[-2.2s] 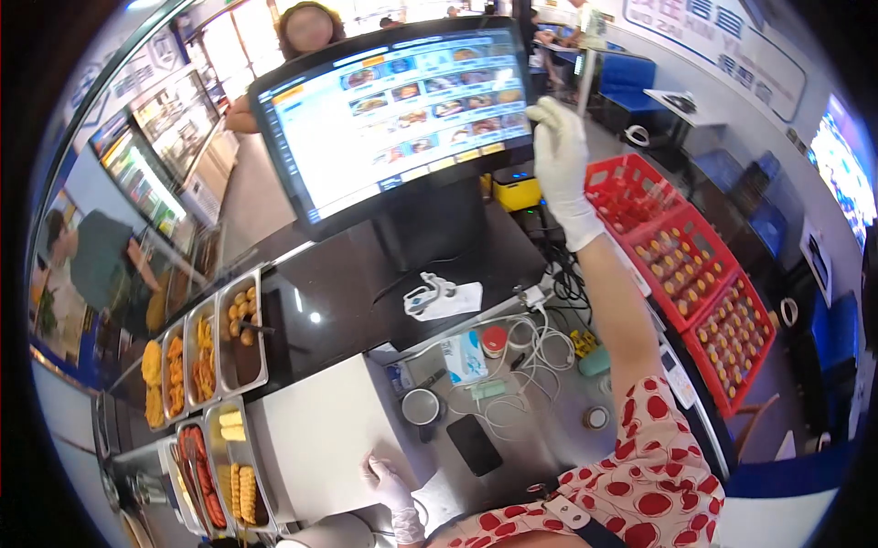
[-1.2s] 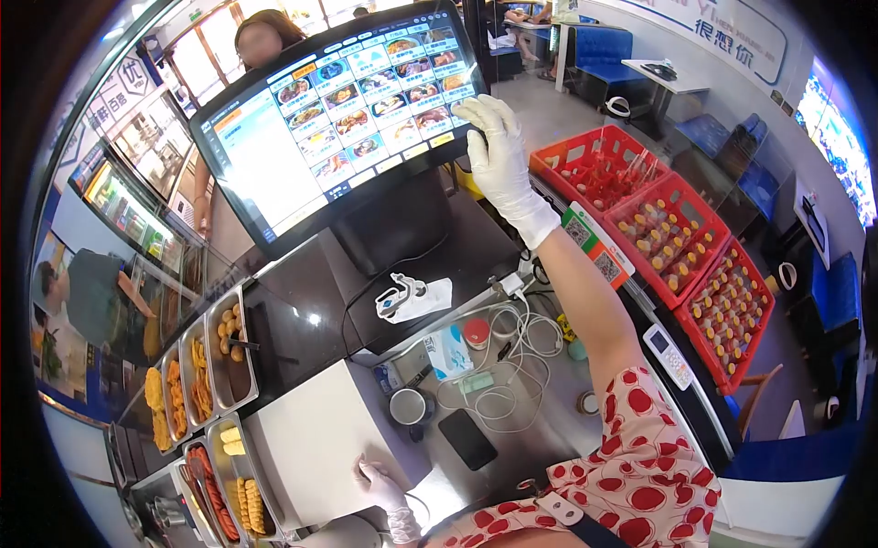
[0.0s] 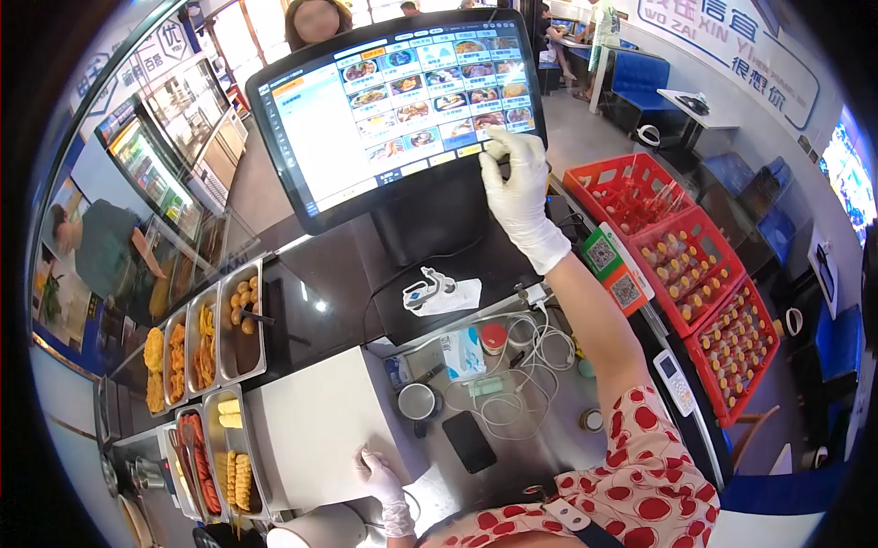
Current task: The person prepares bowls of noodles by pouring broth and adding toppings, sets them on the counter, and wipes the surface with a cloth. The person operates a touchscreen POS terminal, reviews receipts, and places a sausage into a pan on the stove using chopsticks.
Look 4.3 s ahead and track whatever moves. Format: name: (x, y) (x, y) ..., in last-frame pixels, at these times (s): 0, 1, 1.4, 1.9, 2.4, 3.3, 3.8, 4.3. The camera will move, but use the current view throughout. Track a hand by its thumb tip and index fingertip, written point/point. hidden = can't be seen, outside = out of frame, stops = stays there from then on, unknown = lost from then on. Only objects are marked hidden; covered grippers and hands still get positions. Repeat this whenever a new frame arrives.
right hand: (486, 158)/(486, 135) (429, 143)/(396, 126) (421, 141)/(384, 126) (423, 138)/(390, 124) (427, 119)/(408, 92) (462, 157)/(448, 134) (465, 137)/(460, 114) (472, 77)/(461, 49)

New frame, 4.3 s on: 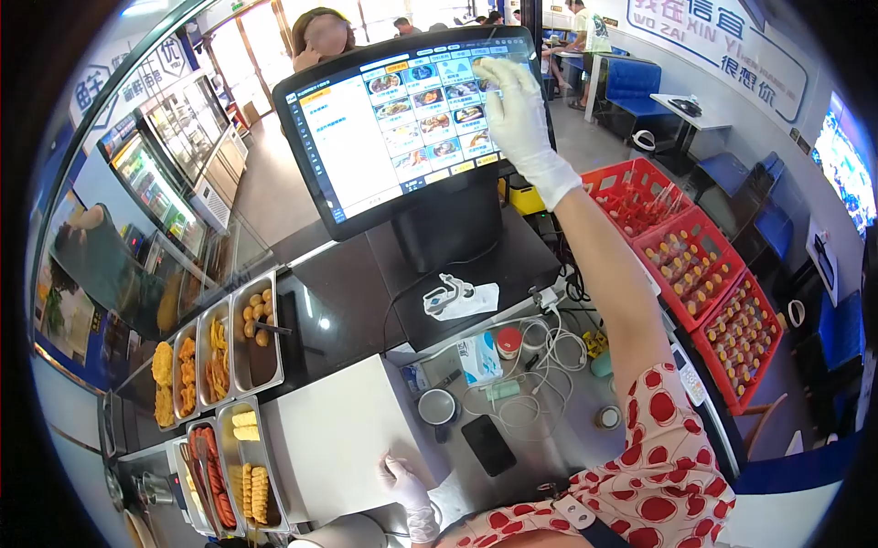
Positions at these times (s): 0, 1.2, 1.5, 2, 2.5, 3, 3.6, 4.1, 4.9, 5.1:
right hand: (493, 91)/(483, 65) (538, 139)/(533, 122) (544, 141)/(541, 127) (495, 171)/(487, 149) (435, 188)/(414, 161) (435, 181)/(417, 158) (437, 181)/(421, 158) (410, 155)/(393, 134) (443, 295)/(431, 290) (451, 422)/(439, 441)

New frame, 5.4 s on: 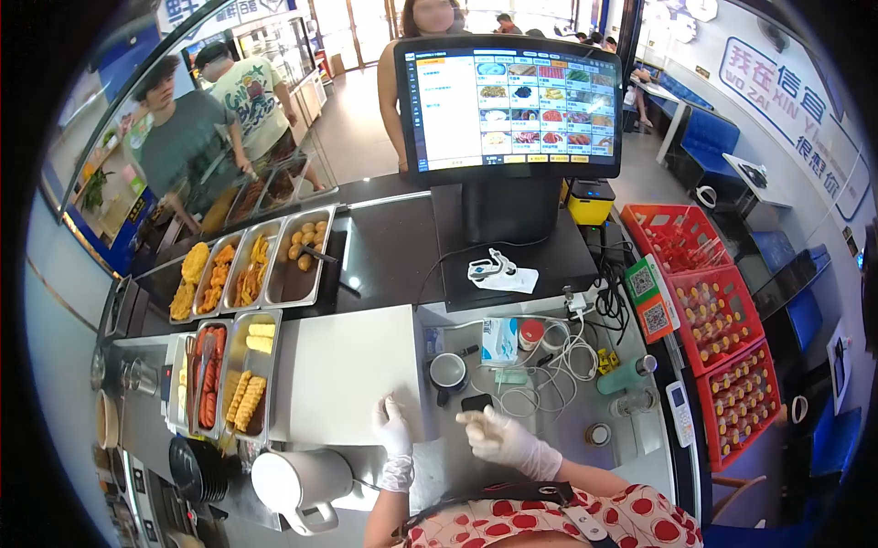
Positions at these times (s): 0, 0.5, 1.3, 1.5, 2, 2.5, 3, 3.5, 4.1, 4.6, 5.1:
left hand: (388, 402)/(393, 397) (417, 411)/(455, 384) (427, 452)/(426, 416) (455, 470)/(449, 433) (385, 539)/(375, 489) outside/(266, 512) outside/(305, 516) outside/(337, 514) outside/(283, 511) outside/(326, 490) (456, 516)/(415, 436)
right hand: (486, 407)/(459, 419) (503, 387)/(447, 390) (476, 442)/(473, 435) (454, 461)/(456, 464) (390, 517)/(393, 520) (320, 547)/outside (338, 541)/(342, 545) (366, 538)/(368, 538) (330, 525)/(328, 525) (377, 501)/(378, 501) (453, 461)/(450, 461)

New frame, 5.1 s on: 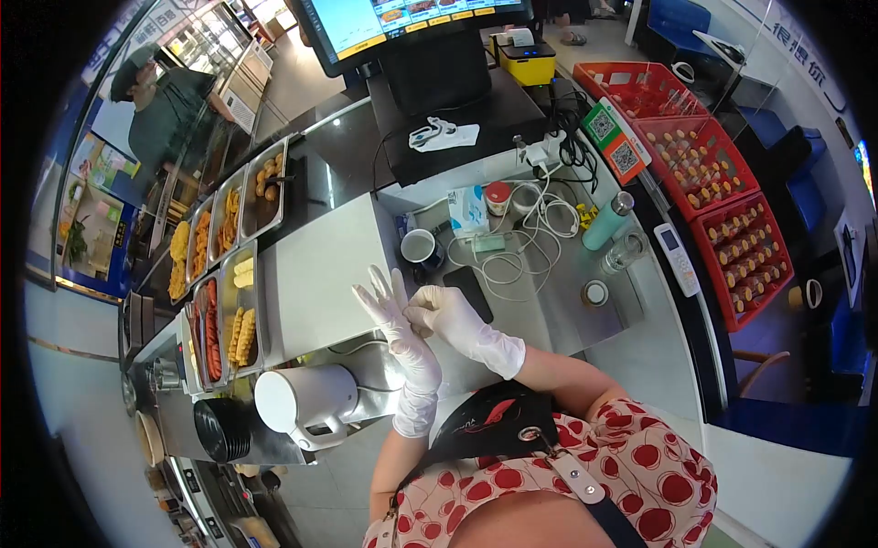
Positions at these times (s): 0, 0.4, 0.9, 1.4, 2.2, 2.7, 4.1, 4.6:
left hand: (391, 355)/(353, 284) (416, 316)/(371, 264) (400, 313)/(347, 273) (413, 283)/(371, 247) (385, 272)/(386, 268) (389, 273)/(388, 269) (396, 268)/(391, 259) (389, 273)/(387, 270)
right hand: (406, 312)/(407, 316) (421, 289)/(421, 296) (396, 294)/(399, 300) (410, 281)/(409, 286) (530, 136)/(526, 140) (541, 44)/(546, 47) (519, 23)/(521, 19) (525, 28)/(528, 22)

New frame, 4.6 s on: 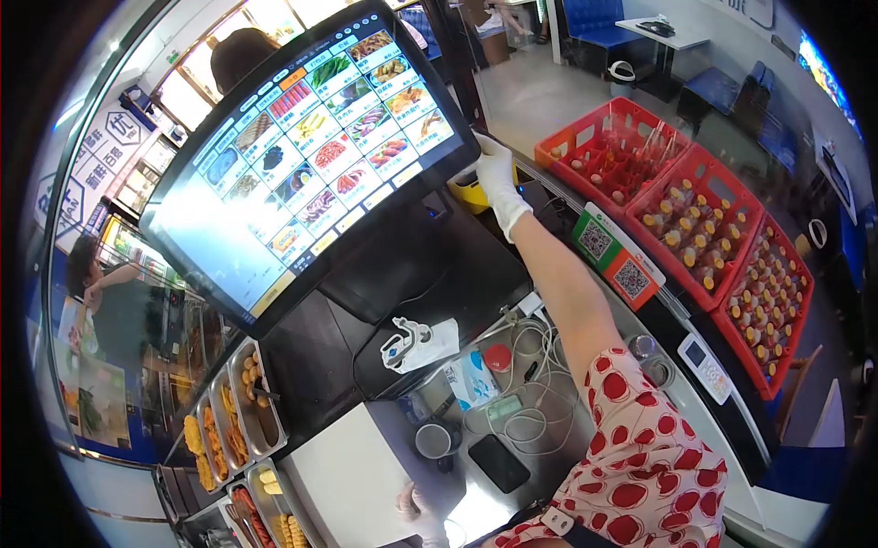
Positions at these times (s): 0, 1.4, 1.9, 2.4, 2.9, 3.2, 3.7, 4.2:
left hand: (416, 492)/(413, 486) outside outside outside outside outside outside outside
right hand: (467, 145)/(468, 131) outside outside outside outside outside outside outside

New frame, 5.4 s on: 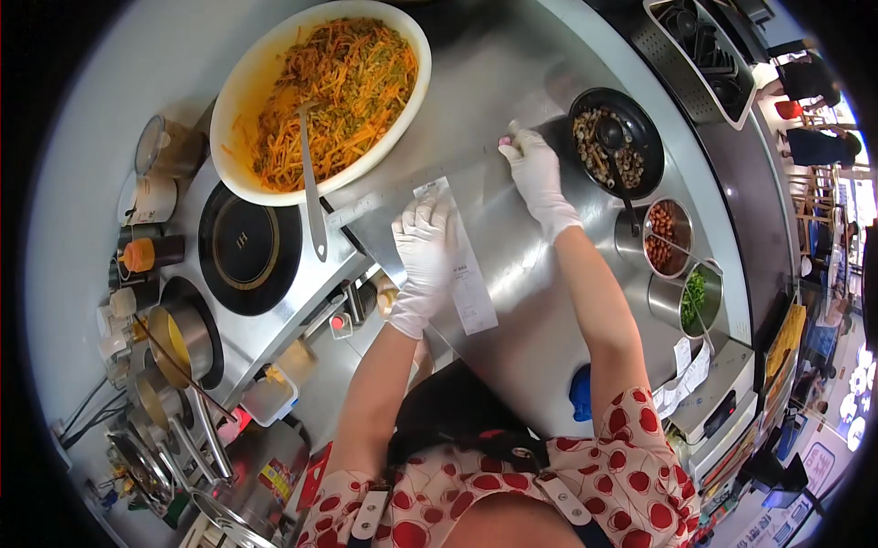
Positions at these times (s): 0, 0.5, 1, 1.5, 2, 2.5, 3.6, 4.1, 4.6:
blue cleaning cloth: (582, 392) (604, 394) (542, 333) (538, 323) stops
long brown chopsticks: (184, 370) (184, 370) (184, 370) (184, 370) (184, 370) (197, 433) (199, 393) (170, 391) (190, 394)
steel saucepan with long handle: (178, 345) (178, 345) (178, 345) (178, 345) (178, 345) (176, 343) (152, 378) (142, 431) (133, 449)
left hand: (449, 224)/(446, 209) (475, 344)/(481, 333) (473, 344)/(478, 334) (366, 435)/(362, 421) (254, 488)/(259, 487) (200, 439)/(216, 426) (209, 475)/(207, 464) (199, 501)/(197, 491) (184, 489)/(183, 489)
right hand: (507, 149)/(518, 129) (579, 370)/(588, 358) (486, 341)/(492, 313) (393, 361)/(375, 346) (171, 402)/(167, 398) (180, 440)/(170, 438) (211, 447)/(202, 427) (169, 420)/(166, 414) (182, 412)/(182, 408)

